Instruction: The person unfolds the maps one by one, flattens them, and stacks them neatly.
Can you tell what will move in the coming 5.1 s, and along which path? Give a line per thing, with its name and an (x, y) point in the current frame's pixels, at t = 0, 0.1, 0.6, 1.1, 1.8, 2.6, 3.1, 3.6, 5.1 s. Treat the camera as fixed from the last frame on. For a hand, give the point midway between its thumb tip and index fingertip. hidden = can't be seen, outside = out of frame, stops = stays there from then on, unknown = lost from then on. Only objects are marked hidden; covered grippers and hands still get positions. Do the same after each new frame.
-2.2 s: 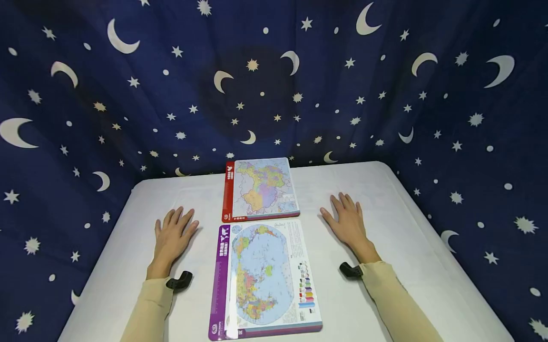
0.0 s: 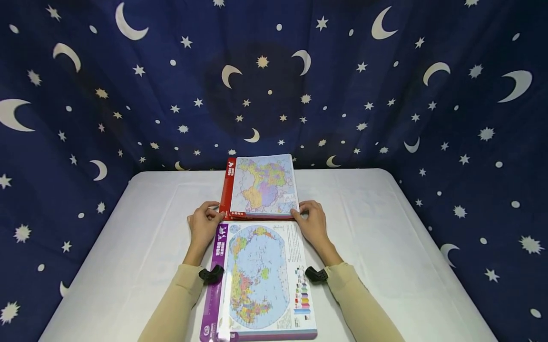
left hand: (228, 208) (228, 207) (223, 207) (220, 209) (210, 211) (197, 213) (189, 214) (184, 214) (166, 216)
right hand: (304, 213) (304, 213) (308, 212) (313, 211) (320, 211) (338, 210) (342, 211) (342, 211) (354, 212)

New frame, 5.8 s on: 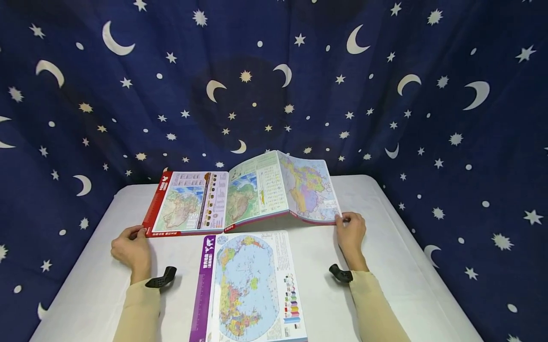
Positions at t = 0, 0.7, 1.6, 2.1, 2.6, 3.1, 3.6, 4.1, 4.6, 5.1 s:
left hand: (147, 228) (143, 227) (140, 227) (139, 229) (138, 230) (143, 238) (160, 250) (192, 268) (209, 288) (211, 288)
right hand: (350, 217) (354, 217) (359, 218) (359, 219) (361, 219) (356, 228) (334, 242) (308, 260) (300, 276) (300, 278)

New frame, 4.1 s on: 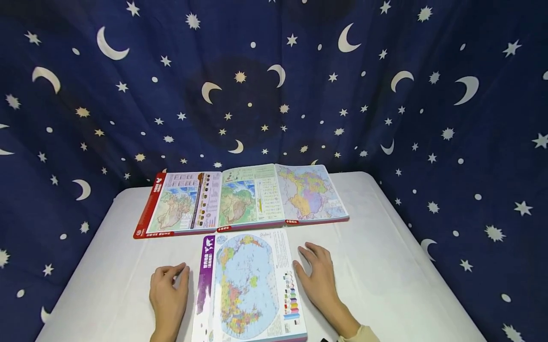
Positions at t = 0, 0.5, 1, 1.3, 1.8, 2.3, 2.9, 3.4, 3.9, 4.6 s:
purple-edged folding world map: (248, 285) (249, 284) (249, 284) (249, 284) (250, 280) (249, 274) (249, 262) (249, 253) (250, 245) (249, 245)
left hand: (192, 268) (209, 287) (211, 287) (212, 290) (214, 296) (212, 290) (216, 272) (213, 263) (217, 260) (216, 271)
right hand: (306, 256) (298, 273) (298, 275) (300, 274) (302, 271) (297, 272) (296, 270) (295, 260) (294, 251) (297, 251)

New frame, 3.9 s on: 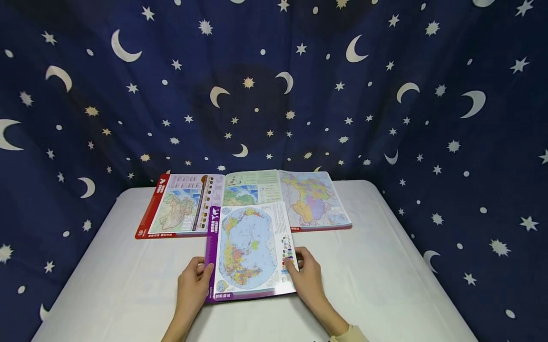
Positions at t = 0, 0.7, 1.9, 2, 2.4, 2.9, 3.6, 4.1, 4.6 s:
purple-edged folding world map: (251, 250) (250, 249) (253, 232) (253, 229) (254, 222) (253, 215) (251, 207) stops
left hand: (218, 263) (217, 274) (220, 265) (220, 261) (223, 252) (222, 243) (221, 233) (220, 228) (222, 225)
right hand: (296, 257) (299, 257) (300, 240) (300, 237) (300, 229) (299, 223) (294, 214) stops

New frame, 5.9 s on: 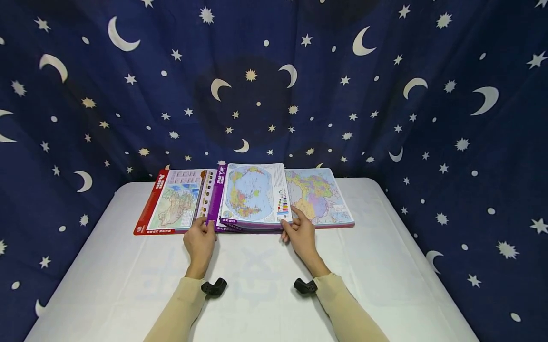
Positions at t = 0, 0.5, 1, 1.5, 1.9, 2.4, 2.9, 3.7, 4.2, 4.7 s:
left hand: (218, 220) (209, 221) (196, 222) (182, 222) (171, 223) (159, 224) (151, 225) (143, 226) stops
right hand: (295, 213) (299, 213) (303, 214) (317, 214) (324, 214) (331, 214) (338, 212) (351, 211) (357, 211) (359, 212)

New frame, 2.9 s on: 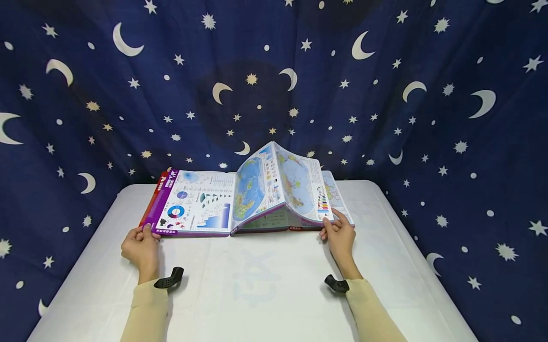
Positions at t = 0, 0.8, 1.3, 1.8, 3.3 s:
left hand: (153, 226) (145, 227) (142, 228) stops
right hand: (338, 214) (351, 213) (357, 213) (359, 214) (361, 218)

